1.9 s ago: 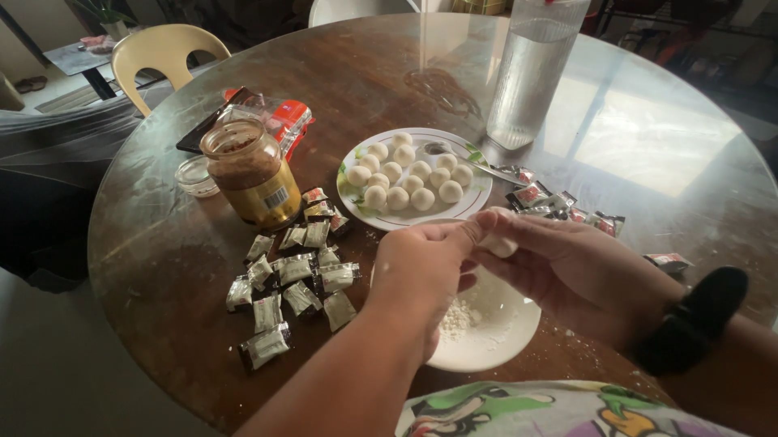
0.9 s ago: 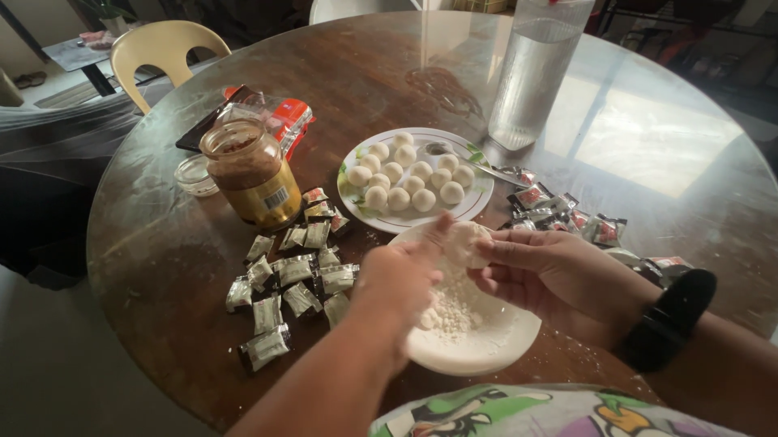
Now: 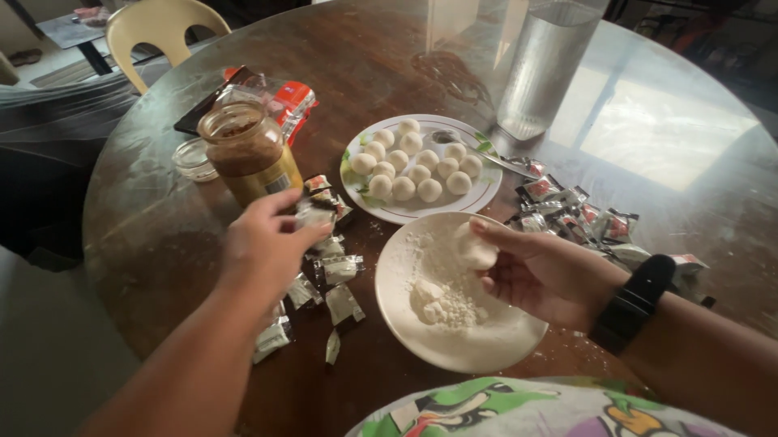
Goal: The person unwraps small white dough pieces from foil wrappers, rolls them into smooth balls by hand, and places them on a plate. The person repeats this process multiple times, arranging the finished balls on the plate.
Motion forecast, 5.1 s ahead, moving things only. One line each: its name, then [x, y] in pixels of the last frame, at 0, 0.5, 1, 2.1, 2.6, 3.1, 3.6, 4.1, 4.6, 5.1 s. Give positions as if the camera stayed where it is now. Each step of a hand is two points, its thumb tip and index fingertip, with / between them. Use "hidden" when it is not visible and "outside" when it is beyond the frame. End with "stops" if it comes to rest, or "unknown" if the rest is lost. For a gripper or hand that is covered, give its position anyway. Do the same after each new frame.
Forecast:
white dough piece: [475, 246] [451, 264] [470, 275] [470, 275] hidden hidden hidden [480, 282] [478, 294] [464, 263]
silver foil candy wrapper: [314, 216] [342, 205] [454, 238] [527, 220] [524, 211] [604, 221] [621, 214] [624, 215] hidden hidden
left hand: [323, 224]/[301, 204] [344, 189]/[346, 189] [451, 192]/[433, 203] [496, 152]/[499, 175] [517, 219]/[501, 201] [519, 199]/[515, 194] [480, 281]/[475, 240] [481, 309]/[465, 253] [479, 319]/[465, 275] [471, 266]/[459, 258]
right hand: [483, 230]/[473, 246] [447, 267]/[464, 274] [465, 217]/[461, 212] [547, 213]/[542, 223] [546, 230]/[525, 208] [593, 217]/[572, 202] [609, 210]/[620, 208] [624, 206]/[626, 211] [605, 230]/[608, 226] [603, 257]/[610, 251]

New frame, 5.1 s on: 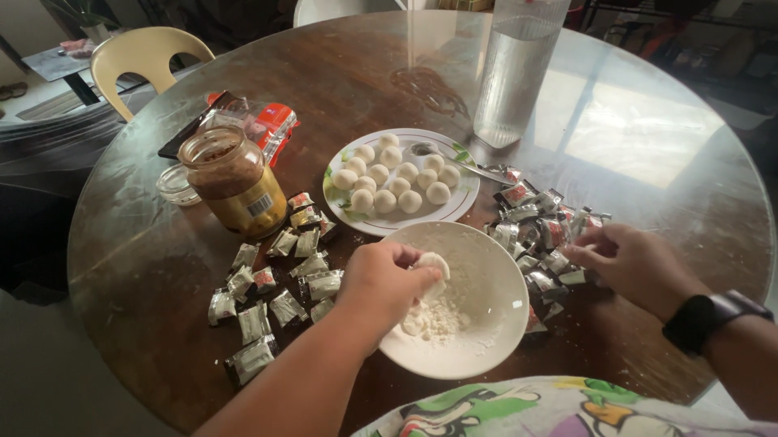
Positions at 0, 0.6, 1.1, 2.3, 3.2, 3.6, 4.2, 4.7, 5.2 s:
white dough piece: [432, 272] [428, 267] [439, 268] [466, 257] [486, 267] [481, 251] [488, 238] [494, 227] hidden
left hand: [438, 274]/[428, 267] [425, 261]/[425, 259] [438, 259]/[441, 258] [443, 235]/[460, 245] [496, 273]/[472, 255] [478, 253]/[468, 238] [491, 225]/[464, 146] [473, 234]/[458, 196] [508, 257]/[497, 246]
right hand: [566, 259]/[574, 253] [553, 270]/[571, 257] [564, 257]/[575, 250] [498, 217]/[490, 211] [499, 249]/[471, 255] [506, 222]/[467, 239] [504, 200]/[499, 222] [517, 202]/[483, 207] [495, 206]/[468, 224]

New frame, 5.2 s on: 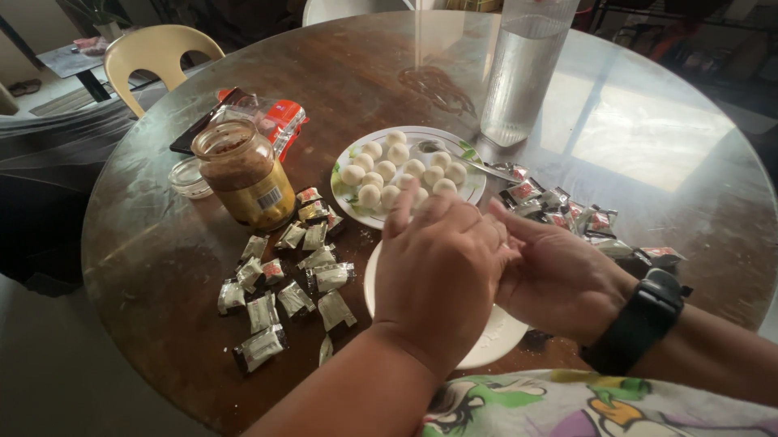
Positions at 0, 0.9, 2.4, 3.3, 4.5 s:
left hand: [510, 248]/[500, 238] [504, 238]/[471, 231] [432, 222]/[403, 210] [430, 223]/[398, 211] [427, 227]/[398, 217]
right hand: [499, 199]/[471, 217] [481, 214]/[457, 212] [537, 182]/[549, 211] [561, 156]/[560, 186] [538, 150]/[509, 162]

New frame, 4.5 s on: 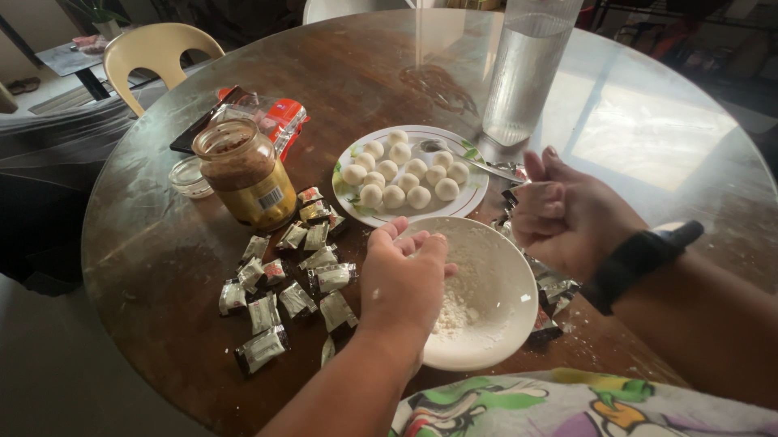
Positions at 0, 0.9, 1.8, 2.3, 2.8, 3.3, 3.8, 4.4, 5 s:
white dough piece: hidden hidden hidden hidden hidden [479, 224] [502, 189] [508, 170] [517, 159]
left hand: [440, 232]/[408, 222] [444, 194]/[428, 195] [413, 141]/[499, 160] [460, 172]/[549, 206] [445, 146]/[552, 171] [435, 148]/[542, 161] [460, 148]/[573, 162] [355, 147]/[397, 151] [352, 150]/[396, 165]
right hand: [552, 153]/[523, 166] [548, 140]/[551, 177] [445, 146]/[412, 105] [474, 125]/[425, 127] [487, 149]/[435, 137] [490, 152]/[416, 144] [486, 158]/[404, 141] [519, 133]/[477, 135] [562, 116]/[533, 131]

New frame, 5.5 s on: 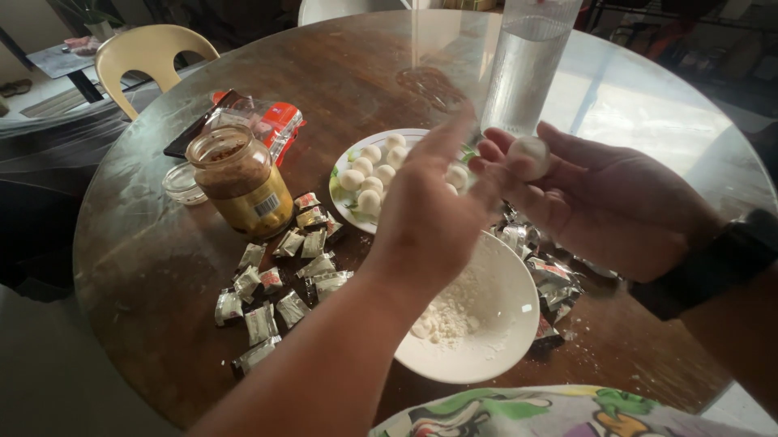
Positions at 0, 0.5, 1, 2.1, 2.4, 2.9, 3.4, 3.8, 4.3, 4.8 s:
white dough piece: [528, 158] [540, 170] hidden [525, 168] hidden hidden hidden [529, 189] [478, 209] [514, 191]
left hand: [513, 160]/[470, 110] [534, 169]/[542, 156] [542, 162]/[482, 104] [559, 201]/[504, 118] [543, 189]/[542, 154] [555, 181]/[440, 104] [458, 88]/[465, 80] [466, 135]/[516, 154] [451, 139]/[536, 162] [395, 130]/[463, 144]
right hand: [552, 126]/[498, 144] [553, 130]/[510, 147] [548, 142]/[505, 161] [549, 139]/[500, 154] [526, 159]/[504, 174] [542, 150]/[509, 172] [491, 149]/[440, 154] [480, 150]/[420, 115] [490, 151]/[422, 117] [521, 132]/[443, 132]

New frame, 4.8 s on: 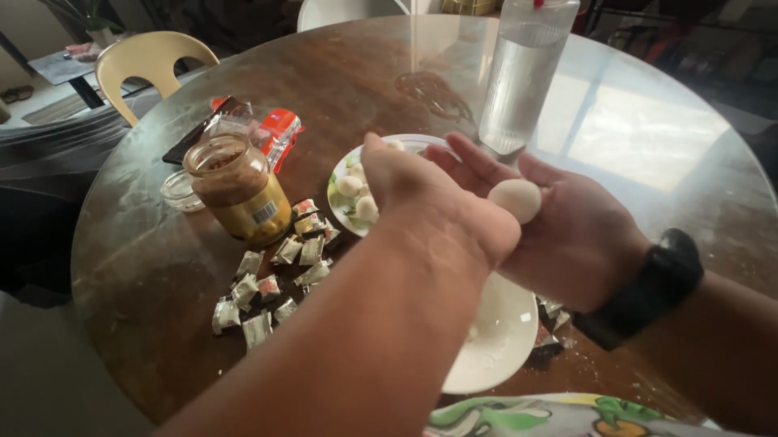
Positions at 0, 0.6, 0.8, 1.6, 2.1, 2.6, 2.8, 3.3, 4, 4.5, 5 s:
white dough piece: [514, 200] [494, 169] [484, 160] [440, 210] [405, 169] [388, 149] stops
left hand: [393, 139]/[462, 152] [330, 155]/[387, 156] [377, 135]/[409, 151] [358, 150]/[437, 175] [288, 275]/[277, 265] [288, 309]/[279, 272] [283, 330]/[273, 307] [285, 318]/[286, 294] [393, 327]/[361, 316] [395, 315]/[367, 312] [396, 314]/[371, 310]
right hand: [521, 141]/[441, 141] [555, 143]/[482, 155] [536, 131]/[472, 147] [447, 201]/[417, 175] [406, 151]/[422, 158] [467, 168]/[471, 179] [538, 220]/[526, 216] [573, 259]/[553, 247] [445, 353]/[439, 350] [459, 325]/[434, 299] [451, 316]/[442, 303]

